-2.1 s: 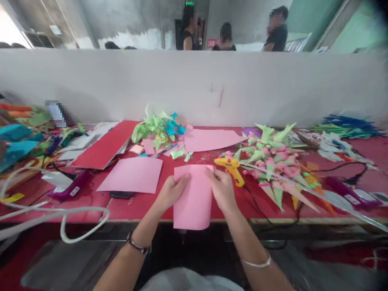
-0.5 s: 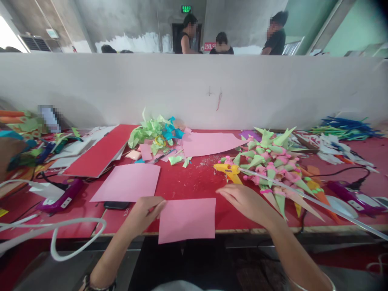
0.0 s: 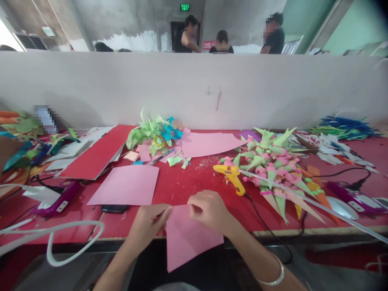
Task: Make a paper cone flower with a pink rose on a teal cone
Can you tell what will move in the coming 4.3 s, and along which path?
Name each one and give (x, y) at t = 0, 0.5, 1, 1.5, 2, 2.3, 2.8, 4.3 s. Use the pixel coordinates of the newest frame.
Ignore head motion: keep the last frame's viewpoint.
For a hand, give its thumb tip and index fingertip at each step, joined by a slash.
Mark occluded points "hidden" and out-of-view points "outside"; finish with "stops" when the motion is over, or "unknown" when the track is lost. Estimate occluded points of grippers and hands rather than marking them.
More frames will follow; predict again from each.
pink folding paper: (189, 236) (178, 223) (179, 221) (186, 197) (177, 211) (180, 206) (192, 200) (196, 194)
left hand: (170, 208)/(162, 225) (155, 204)/(150, 218) (174, 199)/(172, 204) (158, 197)/(163, 194) (177, 208)/(181, 205) (184, 212)/(187, 207) (154, 185)/(148, 168) (167, 171)/(165, 169)
right hand: (194, 205)/(193, 211) (204, 195)/(199, 194) (177, 199)/(181, 205) (204, 183)/(202, 189) (174, 224)/(179, 199) (175, 224)/(178, 193) (204, 186)/(198, 193) (207, 183)/(205, 194)

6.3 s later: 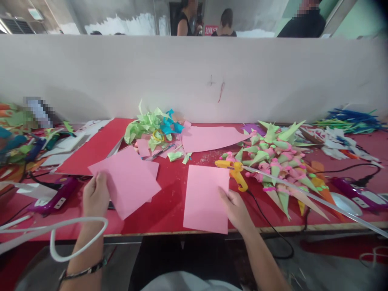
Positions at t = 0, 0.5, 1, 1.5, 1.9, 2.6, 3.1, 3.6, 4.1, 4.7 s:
pink folding paper: (206, 199) (199, 197) (202, 201) (198, 200) (197, 201) (197, 200) (198, 199) (197, 196) (199, 196) (201, 196)
pink paper half-sheet: (126, 181) (164, 178) stops
left hand: (103, 174)/(105, 186) (182, 204)/(189, 183) (193, 221)/(195, 188) (195, 214)/(193, 186) unknown
right hand: (218, 188)/(218, 199) (214, 189)/(209, 179) (219, 207)/(215, 208) (198, 195)/(202, 199) (196, 193)/(202, 197) (197, 192)/(200, 195) (198, 191)/(201, 196) (199, 209)/(194, 207) (207, 224)/(201, 213) (219, 210)/(216, 193)

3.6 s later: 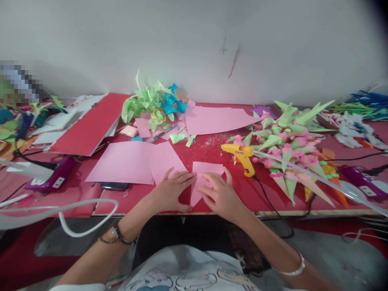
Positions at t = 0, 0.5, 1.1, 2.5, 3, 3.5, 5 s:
pink folding paper: (201, 179) (203, 179) (205, 180) (213, 197) (211, 190) stops
left hand: (192, 210)/(198, 178) (191, 209)/(198, 178) (191, 209)/(198, 178) (199, 208)/(207, 201) (201, 206)/(201, 203) (197, 197)/(188, 204) (179, 210)/(192, 205)
right hand: (203, 192)/(198, 190) (211, 206)/(205, 196) (223, 194)/(220, 177) (223, 212)/(211, 203) (218, 206)/(212, 205) (214, 195)/(217, 196) (241, 208)/(222, 200)

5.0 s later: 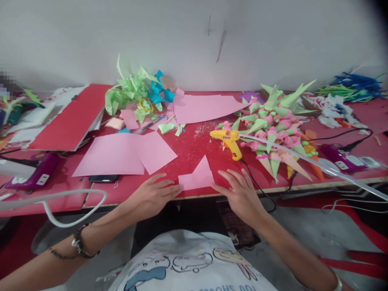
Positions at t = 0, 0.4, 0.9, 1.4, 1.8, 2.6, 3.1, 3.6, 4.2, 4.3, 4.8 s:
pink folding paper: (199, 176) (200, 176) (195, 176) (199, 174) (199, 175) (195, 176) (184, 172) (185, 169) (190, 175) (192, 174) (195, 184)
small pink paper strip: hidden hidden hidden hidden hidden (225, 186) (155, 132) (138, 99) stops
left hand: (170, 196)/(182, 191) (172, 194)/(185, 190) (187, 181)/(193, 177) (192, 174)/(194, 163) (191, 173)/(195, 161) (192, 172)/(195, 162) (152, 139)/(151, 147) (149, 111)/(148, 110) (182, 196)/(191, 170) (183, 199)/(190, 177) (184, 195)/(193, 190)
right hand: (229, 190)/(211, 185) (212, 184)/(204, 167) (203, 165)/(197, 169) (205, 166)/(200, 163) (205, 170)/(200, 167) (231, 180)/(223, 180) (189, 172)/(195, 150) (191, 177)/(191, 152) (202, 171)/(197, 172) (205, 173)/(200, 174) (213, 182)/(201, 182)

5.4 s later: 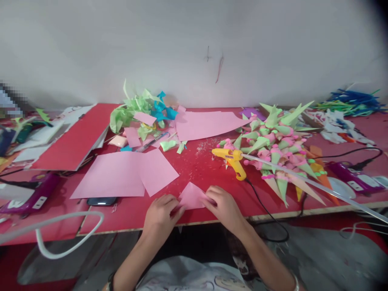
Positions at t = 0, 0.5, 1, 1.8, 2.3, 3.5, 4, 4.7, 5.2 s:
pink folding paper: (192, 197) (191, 197) (190, 197) (193, 193) (194, 198) (193, 190) (192, 204) (186, 179) (185, 182)
left hand: (184, 207)/(180, 210) (180, 200)/(175, 208) (175, 202)/(179, 196) (173, 211)/(187, 196) (174, 211)/(188, 198) (186, 200)/(191, 186) (180, 215)/(177, 216) (180, 189)/(179, 194) (181, 192)/(182, 199)
right hand: (203, 198)/(207, 206) (202, 192)/(207, 200) (203, 192)/(205, 199) (188, 215)/(178, 211) (231, 207)/(215, 203) (203, 201)/(193, 195) (215, 201)/(195, 199) (199, 187)/(203, 175) (188, 192)/(187, 193)

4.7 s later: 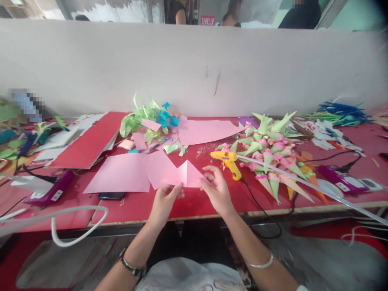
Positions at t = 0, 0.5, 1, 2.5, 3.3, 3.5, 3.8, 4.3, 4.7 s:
pink folding paper: (187, 175) (186, 178) (184, 180) (185, 189) (185, 191) (184, 187) (187, 190) (189, 191) (188, 204)
left hand: (182, 183)/(181, 189) (183, 187)/(183, 193) (183, 190)/(186, 189) (185, 184)/(187, 194) (186, 187)/(185, 197) (188, 191)/(184, 201) (190, 199)/(181, 213) (181, 188)/(178, 205) (186, 195)/(180, 203)
right hand: (198, 181)/(202, 172) (189, 185)/(188, 187) (189, 188)/(187, 185) (194, 184)/(199, 188) (193, 187)/(190, 192) (196, 184)/(193, 193) (193, 193)/(193, 198) (194, 188)/(196, 200) (194, 193)/(190, 195)

